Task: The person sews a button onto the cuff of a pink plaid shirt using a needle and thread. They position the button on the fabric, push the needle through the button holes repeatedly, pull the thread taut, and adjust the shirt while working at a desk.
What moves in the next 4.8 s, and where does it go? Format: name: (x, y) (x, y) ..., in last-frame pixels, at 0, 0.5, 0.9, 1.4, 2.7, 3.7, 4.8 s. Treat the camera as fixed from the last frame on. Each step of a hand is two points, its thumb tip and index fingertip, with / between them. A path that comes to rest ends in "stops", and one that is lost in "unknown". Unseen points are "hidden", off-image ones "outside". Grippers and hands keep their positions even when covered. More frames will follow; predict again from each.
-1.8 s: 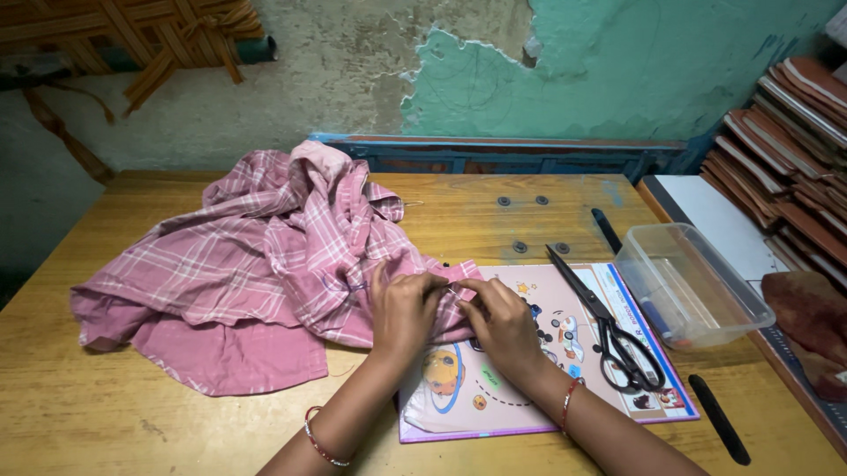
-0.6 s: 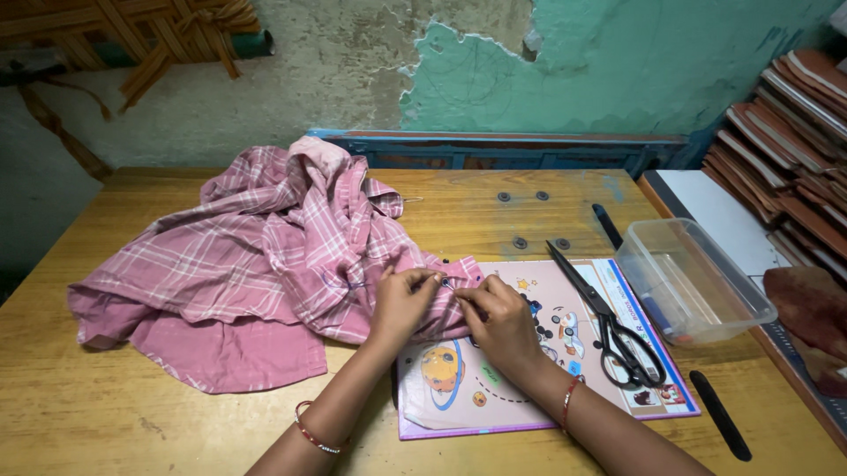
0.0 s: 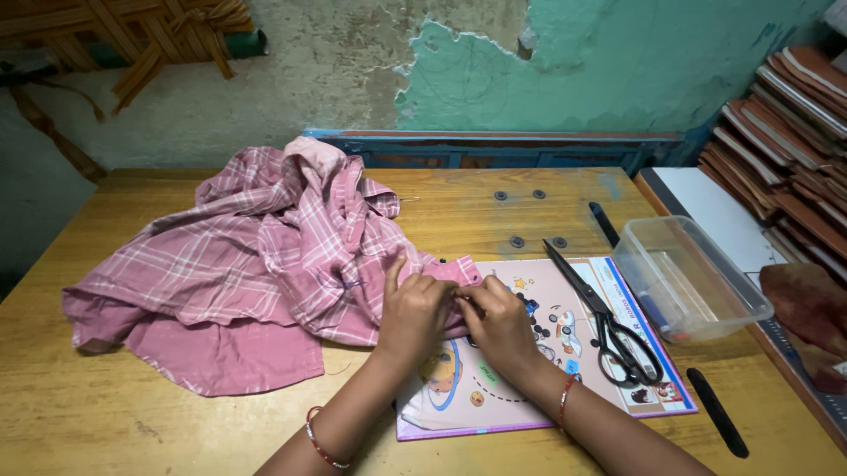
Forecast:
needle with blue thread: (455, 291) (453, 290) (448, 301) (459, 299) (461, 287) (453, 312) (466, 292)
left hand: (451, 295)/(451, 288) (444, 287)/(448, 281) (435, 307)/(446, 296) (446, 326)/(449, 312) (433, 323)/(436, 313) (432, 326)/(439, 316) (435, 310)/(430, 307)
right hand: (461, 301)/(462, 290) (453, 301)/(459, 273) (450, 306)/(449, 280) (463, 297)/(458, 296) (473, 291)/(461, 285) (459, 315)/(462, 306) (471, 294)/(468, 290)

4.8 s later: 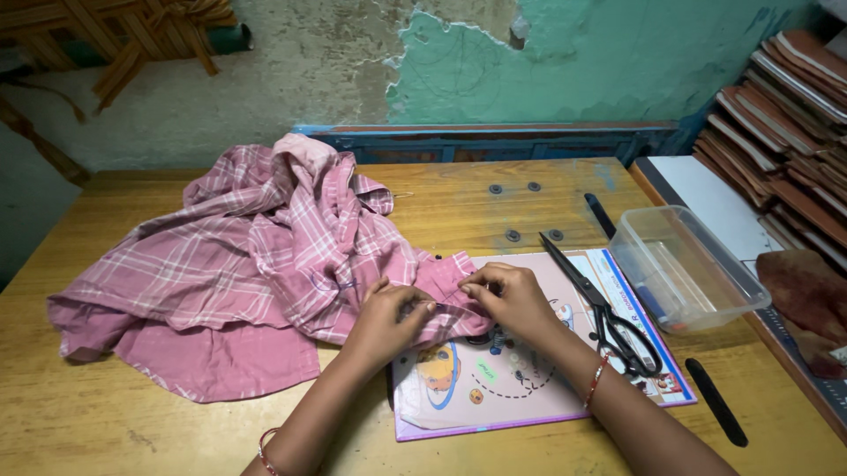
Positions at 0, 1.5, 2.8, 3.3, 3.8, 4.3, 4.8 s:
needle with blue thread: (462, 287) (458, 295) (453, 300) (439, 309) (479, 269) (516, 253) (470, 281)
right hand: (467, 289)/(465, 285) (466, 299)/(458, 292) (462, 306)/(450, 298) (449, 316)/(444, 309) (480, 271)/(478, 269) (524, 253)/(517, 234) (471, 284)/(480, 282)

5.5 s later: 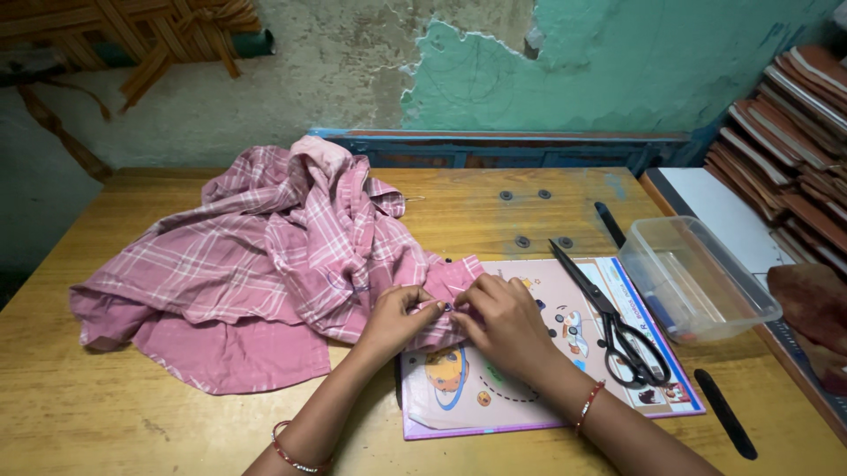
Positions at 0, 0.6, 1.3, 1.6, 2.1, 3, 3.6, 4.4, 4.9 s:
needle with blue thread: (454, 305) (454, 303) (465, 299) (486, 271) (461, 293) (448, 293) (451, 306) (547, 229) (482, 275)
left hand: (440, 308)/(432, 310) (439, 308)/(431, 309) (437, 305)/(431, 311) (436, 299)/(437, 300) (438, 296)/(441, 301) (440, 304)/(437, 295) (447, 307)/(449, 303) (446, 315)/(444, 304) (441, 318)/(444, 310)
right hand: (457, 314)/(464, 304) (457, 312)/(466, 298) (465, 303)/(475, 298) (496, 287)/(486, 272) (475, 306)/(464, 293) (466, 315)/(453, 291) (457, 309)/(455, 277) (548, 234)/(549, 243) (499, 285)/(483, 281)

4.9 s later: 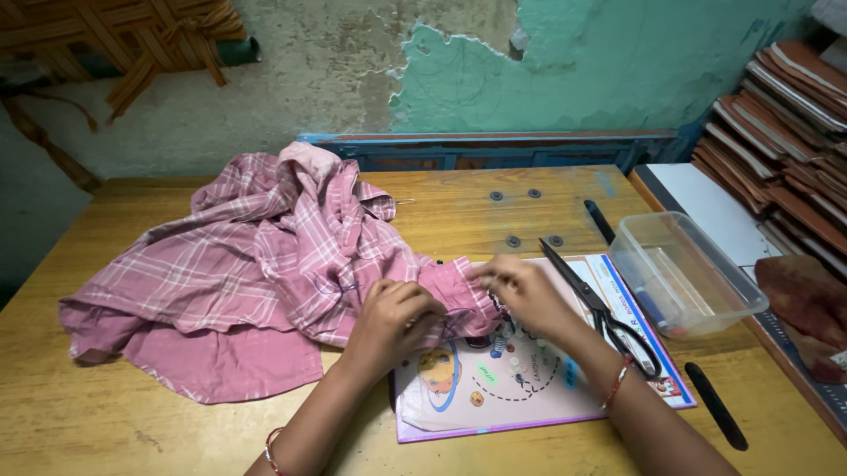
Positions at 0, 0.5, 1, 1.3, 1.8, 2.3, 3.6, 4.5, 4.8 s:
needle with blue thread: (474, 275) (502, 249) (463, 293) (483, 269) (464, 292) (472, 283) (565, 226) (308, 203) (387, 363)
left hand: (433, 320)/(436, 311) (436, 320)/(437, 313) (435, 324)/(438, 315) (434, 323)/(437, 315) (436, 312)/(439, 296) (435, 311)/(442, 293) (421, 297)/(425, 270) (429, 314)/(439, 300) (433, 306)/(435, 266)
right hand: (492, 285)/(475, 281) (501, 265)/(505, 265) (465, 300)/(466, 294) (483, 281)/(477, 267) (467, 296)/(465, 291) (477, 285)/(479, 283) (575, 208)/(562, 194) (328, 265)/(304, 247) (390, 390)/(380, 381)

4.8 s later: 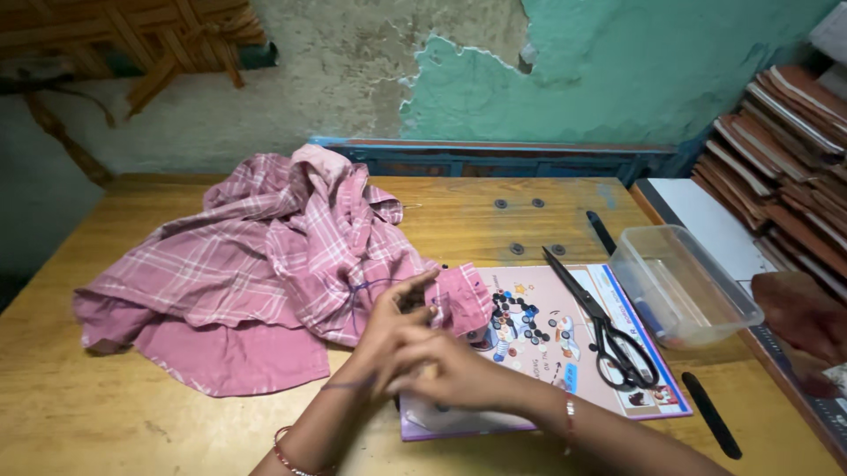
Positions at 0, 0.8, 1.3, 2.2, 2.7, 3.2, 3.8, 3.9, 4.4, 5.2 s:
needle with blue thread: (390, 364) (443, 309) (447, 310) (644, 200) (458, 311) (505, 269) (519, 276) (523, 274) (527, 293) (545, 366)
left hand: (435, 310)/(438, 271) (438, 321)/(442, 289) (440, 321)/(443, 292) (438, 330)/(447, 275) (438, 330)/(447, 286) (438, 321)/(441, 303) (423, 302)/(428, 286) (425, 304)/(430, 287) (441, 313)/(437, 306) (428, 309)/(428, 302)
right hand: (393, 391)/(383, 382) (458, 322)/(447, 312) (455, 318)/(451, 314) (649, 203)/(648, 202) (463, 319)/(468, 310) (496, 281)/(510, 286) (514, 279)/(532, 292) (519, 275)/(538, 291) (529, 292)/(535, 292) (613, 368)/(621, 349)

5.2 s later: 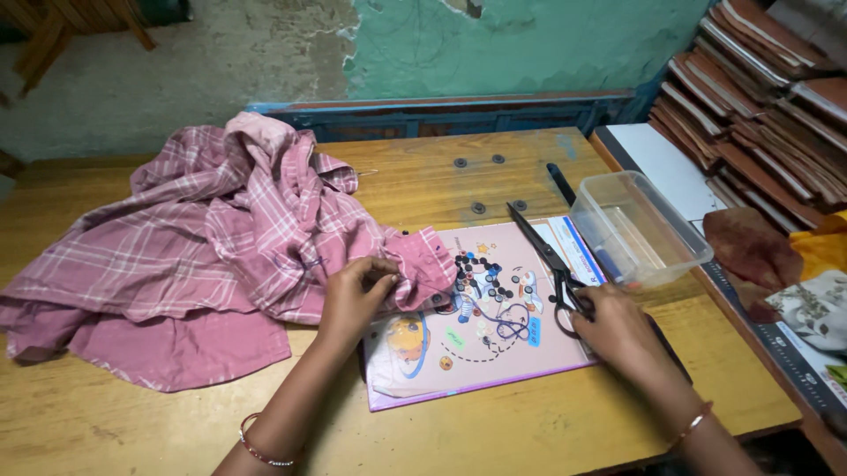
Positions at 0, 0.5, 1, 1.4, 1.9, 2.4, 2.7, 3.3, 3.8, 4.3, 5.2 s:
large black scissors: (562, 275) (509, 327) (467, 366) (489, 345) (569, 275) stops
left hand: (392, 278)/(392, 270) (386, 272)/(389, 266) (388, 271)/(391, 266) (387, 270)/(391, 265) (395, 255)/(397, 252) (428, 264)/(432, 262) (442, 286)/(445, 286) (450, 300)/(452, 278) (463, 316)/(464, 310) (462, 315)/(461, 307) (455, 310)/(457, 280)
right hand: (576, 316)/(584, 298) (542, 343)/(527, 371) (495, 378)/(489, 413) (507, 364)/(501, 384) (558, 311)/(592, 310) (556, 308)/(565, 296) (461, 288)/(454, 273) (471, 313)/(458, 311) (474, 298)/(463, 294) (472, 307)/(482, 299) (472, 311)/(484, 306)

